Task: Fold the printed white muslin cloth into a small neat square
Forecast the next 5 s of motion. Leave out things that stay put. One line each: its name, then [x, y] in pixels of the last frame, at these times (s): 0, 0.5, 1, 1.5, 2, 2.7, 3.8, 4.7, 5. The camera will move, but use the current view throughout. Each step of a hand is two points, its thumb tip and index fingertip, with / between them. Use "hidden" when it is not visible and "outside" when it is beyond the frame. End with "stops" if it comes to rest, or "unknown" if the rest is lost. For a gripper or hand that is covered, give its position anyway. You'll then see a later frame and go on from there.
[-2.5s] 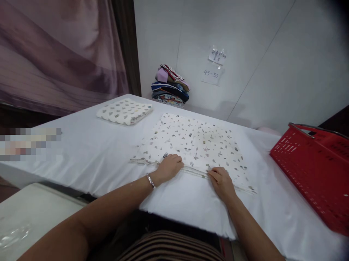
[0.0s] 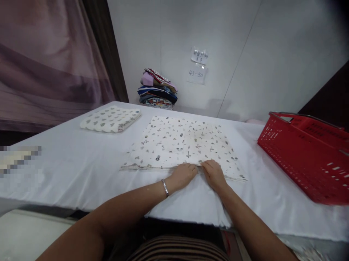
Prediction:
right hand: [203, 166]/[200, 165] [203, 167]/[199, 165] [201, 175]/[198, 170] [203, 171]/[199, 169] [231, 176]/[224, 168] [245, 178]/[239, 176] [224, 176]/[218, 175] [247, 173]/[252, 179] [246, 171]/[252, 179]

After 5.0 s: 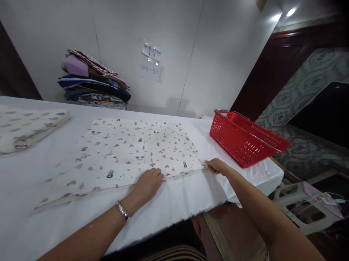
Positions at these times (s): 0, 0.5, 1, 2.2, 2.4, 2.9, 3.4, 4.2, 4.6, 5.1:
printed white muslin cloth: [137, 149] [138, 149] [137, 149] [140, 149] [140, 148] [148, 151] [150, 154] [147, 156] [146, 154] [147, 153]
left hand: [160, 179]/[160, 182] [160, 179]/[161, 183] [160, 179]/[161, 182] [162, 178]/[164, 180] [162, 177]/[162, 181] [161, 181]/[160, 185] [147, 185]/[145, 187] [61, 195]/[54, 198] [50, 201]/[39, 200] [108, 195]/[108, 193]
right hand: [205, 162]/[209, 167] [201, 163]/[207, 167] [201, 167]/[206, 169] [207, 163]/[209, 164] [208, 163]/[209, 164] [206, 166]/[208, 170] [159, 184]/[159, 183] [157, 188]/[153, 184] [156, 189]/[149, 186] [146, 187]/[143, 186]

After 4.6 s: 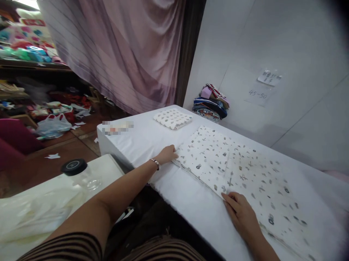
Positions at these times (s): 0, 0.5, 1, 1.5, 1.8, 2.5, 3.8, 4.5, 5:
left hand: [177, 156]/[175, 153] [198, 175]/[198, 174] [203, 175]/[201, 179] [203, 176]/[200, 179] [203, 176]/[201, 179] [206, 179]/[206, 180] [213, 183]/[213, 186] [201, 177]/[203, 179] [188, 168]/[190, 171]
right hand: [226, 204]/[221, 195] [221, 193]/[217, 190] [226, 192]/[220, 188] [224, 193]/[218, 190] [221, 194]/[217, 190] [225, 192]/[219, 189] [220, 193]/[218, 189] [224, 193]/[219, 190] [222, 192]/[218, 191]

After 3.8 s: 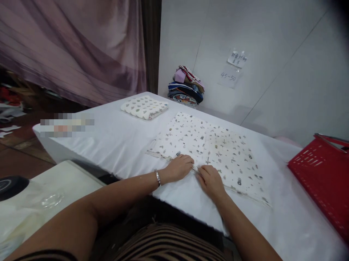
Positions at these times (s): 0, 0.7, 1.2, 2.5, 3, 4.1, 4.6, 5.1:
printed white muslin cloth: [209, 147] [209, 148] [209, 148] [207, 145] [205, 144] [200, 144] [201, 146] [205, 146]
left hand: [192, 166]/[192, 169] [181, 163]/[182, 165] [166, 158]/[169, 160] [183, 164]/[181, 166] [179, 164]/[180, 167] [177, 161]/[182, 165] [177, 161]/[182, 165] [171, 159]/[176, 161]
right hand: [198, 174]/[197, 170] [202, 172]/[198, 171] [201, 172]/[197, 172] [195, 169]/[191, 170] [209, 182]/[204, 174] [261, 190]/[267, 195] [261, 198]/[269, 204] [231, 182]/[231, 173]

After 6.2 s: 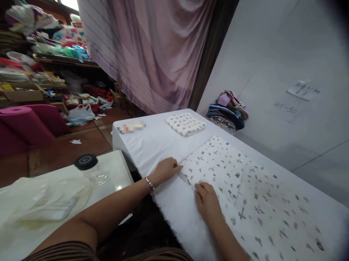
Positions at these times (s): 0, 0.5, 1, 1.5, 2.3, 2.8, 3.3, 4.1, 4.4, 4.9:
printed white muslin cloth: [241, 190] [240, 184] [238, 179] [237, 176] [240, 183] [235, 182] [247, 188] stops
left hand: [181, 167]/[176, 169] [185, 164]/[180, 162] [186, 164]/[188, 162] [188, 163]/[187, 159] [192, 157]/[186, 152] unknown
right hand: [199, 192]/[194, 186] [197, 195]/[191, 186] [204, 161]/[201, 159] [196, 149]/[199, 151] outside outside outside outside outside outside

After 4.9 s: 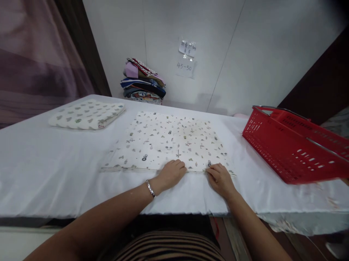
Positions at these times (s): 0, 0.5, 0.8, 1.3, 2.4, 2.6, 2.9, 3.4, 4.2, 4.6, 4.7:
left hand: [183, 170]/[182, 174] [181, 168]/[182, 171] [183, 166]/[183, 168] [183, 168]/[183, 170] [189, 168]/[188, 170] [193, 167]/[192, 170] [195, 168]/[196, 172] [196, 172]/[197, 173] [195, 170]/[197, 170] [195, 170]/[196, 173] [195, 170]/[195, 173]
right hand: [209, 173]/[205, 171] [209, 173]/[205, 171] [208, 172]/[205, 170] [211, 169]/[207, 170] [210, 167]/[206, 168] [210, 167]/[206, 168] [209, 167]/[206, 168] [206, 173]/[204, 172] [210, 171]/[207, 171] [211, 172]/[208, 170] [216, 173]/[212, 169]

